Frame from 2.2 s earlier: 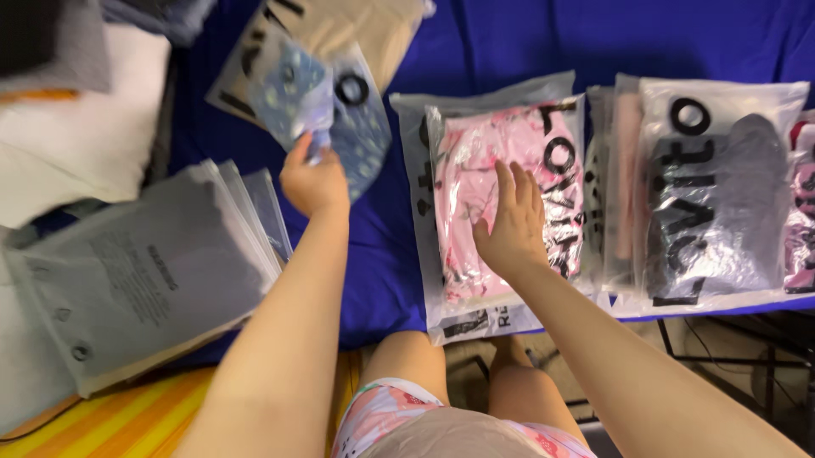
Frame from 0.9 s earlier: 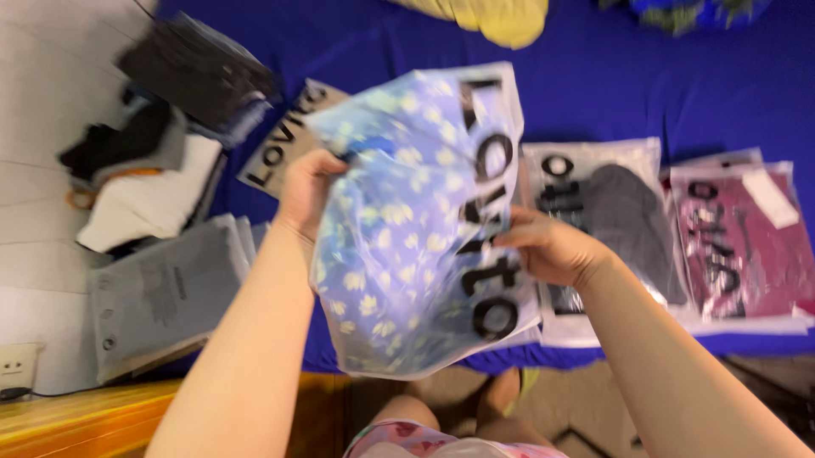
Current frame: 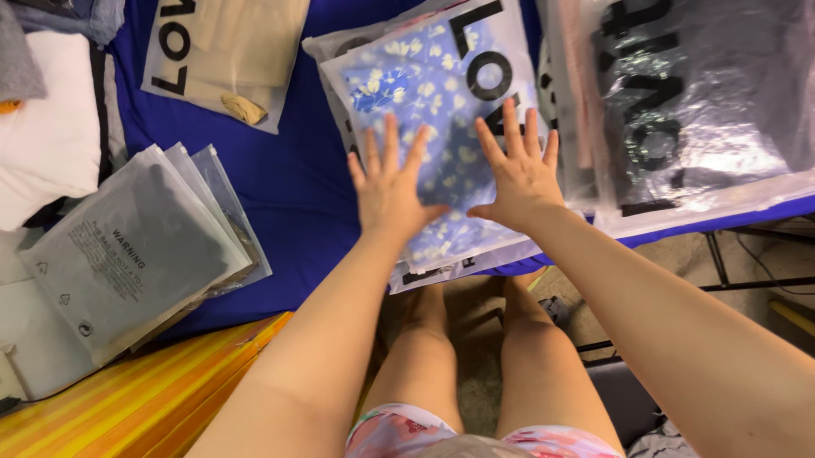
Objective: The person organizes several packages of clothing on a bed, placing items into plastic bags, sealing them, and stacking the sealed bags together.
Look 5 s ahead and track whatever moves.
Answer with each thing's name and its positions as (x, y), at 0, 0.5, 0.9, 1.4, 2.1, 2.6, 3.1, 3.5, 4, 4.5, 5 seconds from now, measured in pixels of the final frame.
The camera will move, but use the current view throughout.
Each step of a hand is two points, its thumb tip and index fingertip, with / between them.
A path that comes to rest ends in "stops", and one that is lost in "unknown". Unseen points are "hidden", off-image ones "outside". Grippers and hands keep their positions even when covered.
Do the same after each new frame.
bagged beige garment: (227, 53) (227, 53) (227, 53) (227, 53) (252, 26) (293, 95) (301, 29) (483, 116) (457, 123) (454, 115) (463, 93)
left hand: (442, 215)/(424, 129) (452, 217)/(425, 115) (448, 219)/(420, 118) (330, 158)/(306, 116) (281, 100)/(293, 119) (279, 142)/(294, 145) outside (522, 136)/(513, 129) (372, 157)/(354, 161) (413, 139)/(404, 139) (467, 190)/(450, 101)
right hand: (472, 218)/(479, 120) (473, 217)/(495, 104) (464, 223)/(484, 113) (465, 209)/(474, 116) (485, 116)/(494, 110) (515, 74)/(504, 86) (640, 30)/(576, 79) (563, 109)/(512, 134) (510, 179)/(505, 162) (524, 141)/(527, 122) (495, 213)/(523, 125)

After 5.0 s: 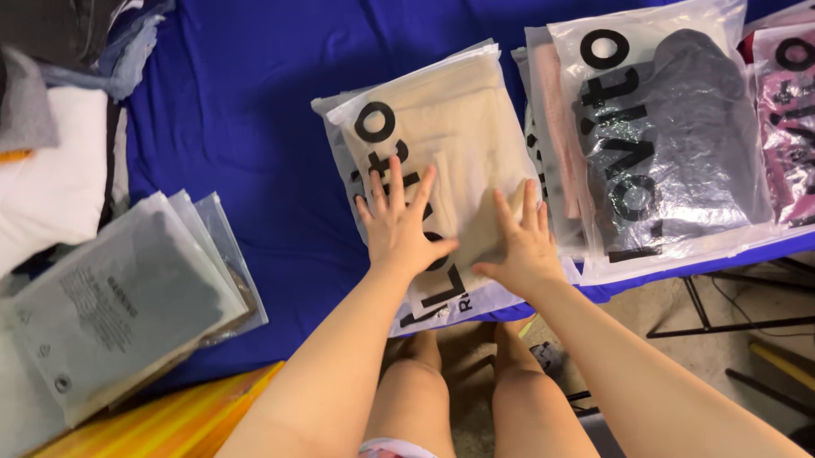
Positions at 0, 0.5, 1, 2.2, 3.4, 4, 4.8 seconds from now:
bagged gray-blue garment: (127, 305) (127, 305) (127, 305) (143, 256) (654, 168) (585, 113) (605, 107)
left hand: (449, 251)/(429, 170) (449, 242)/(446, 149) (393, 231)/(378, 178) (170, 210)/(178, 204) (565, 144)/(542, 95) (512, 151)/(499, 135) (612, 145)/(598, 52)
right hand: (477, 272)/(498, 190) (467, 265)/(501, 176) (445, 235)/(473, 179) (346, 225)/(343, 151) (726, 166)/(747, 117) (615, 192)/(621, 117) (604, 185)/(671, 86)

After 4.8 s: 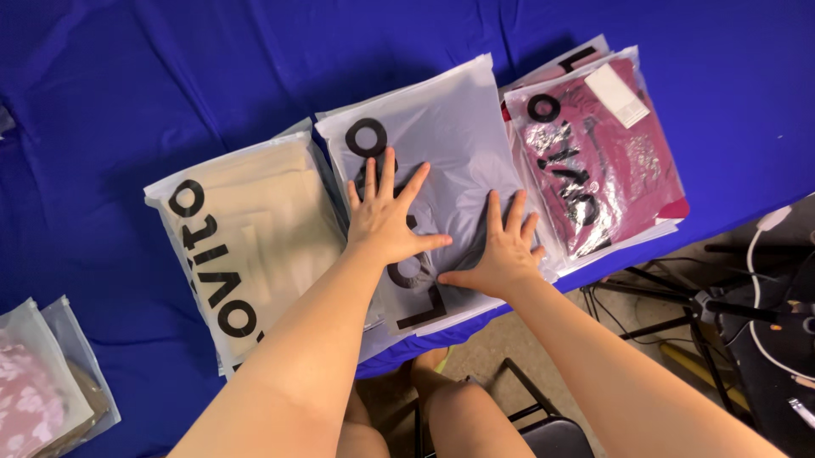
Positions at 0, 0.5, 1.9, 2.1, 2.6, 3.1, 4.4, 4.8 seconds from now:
bagged pink floral garment: (36, 388) (36, 388) (36, 388) (36, 388) outside outside (319, 221) (93, 286)
left hand: (447, 249)/(426, 165) (449, 248)/(424, 163) (120, 385)/(83, 345) (104, 400)/(57, 374) (87, 389)/(85, 380) outside (217, 244)/(303, 249) (54, 201)/(11, 197)
right hand: (444, 285)/(496, 192) (445, 284)/(488, 187) (199, 339)/(197, 273) (181, 341)/(170, 278) (193, 331)/(187, 278) (151, 351)/(140, 290) (390, 213)/(361, 206) (181, 305)/(182, 262)

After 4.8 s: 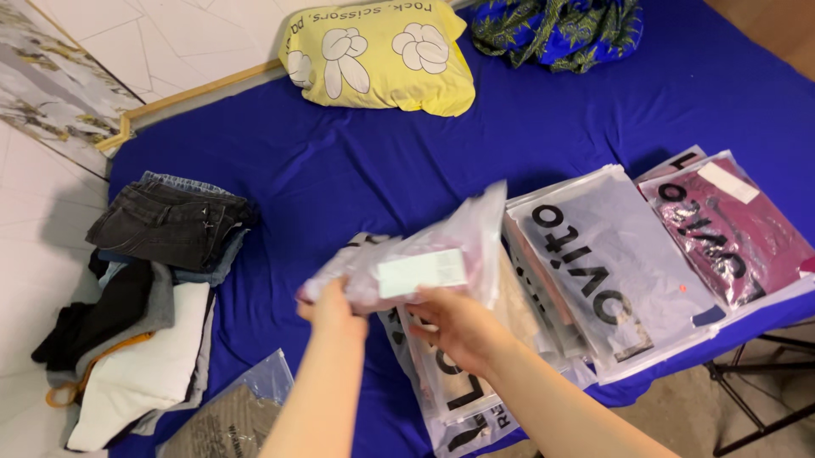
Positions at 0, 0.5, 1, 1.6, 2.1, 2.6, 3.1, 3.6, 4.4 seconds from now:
bagged pink floral garment: (414, 261) (492, 279) (670, 222) (711, 183) (703, 207) (691, 191) stops
left hand: (350, 278)/(320, 289) (421, 214)/(437, 204) (561, 203)/(538, 183) (610, 176)/(584, 165) (593, 203)/(585, 191) (588, 210)/(582, 184) (448, 269)/(430, 243) (346, 435)/(314, 403) (300, 389)/(304, 386)
right hand: (429, 288)/(420, 280) (549, 290)/(528, 296) outside/(751, 224) (765, 242)/(750, 243) (728, 294)/(738, 286) (684, 268)/(704, 222) (526, 277)/(527, 228) (414, 361)/(395, 317) (404, 374)/(390, 334)

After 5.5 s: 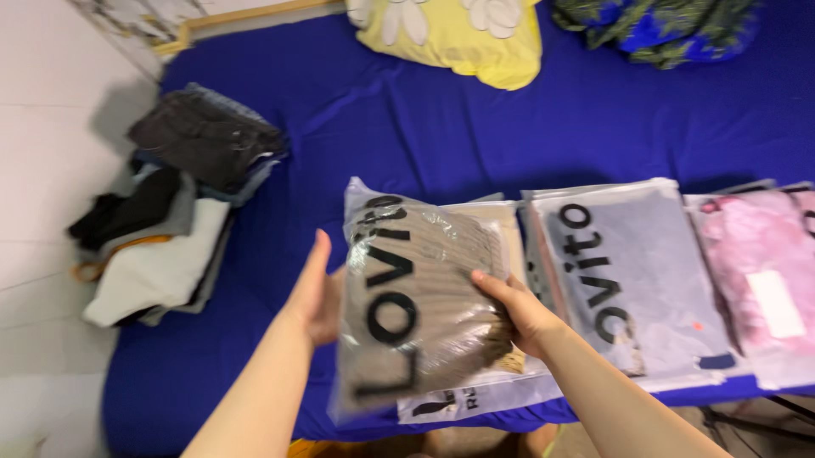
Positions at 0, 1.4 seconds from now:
bagged brown ribbed garment: (420, 303) (442, 238)
left hand: (322, 234)/(383, 257) (424, 281)/(403, 232)
right hand: (480, 270)/(473, 276) (485, 289)/(502, 231)

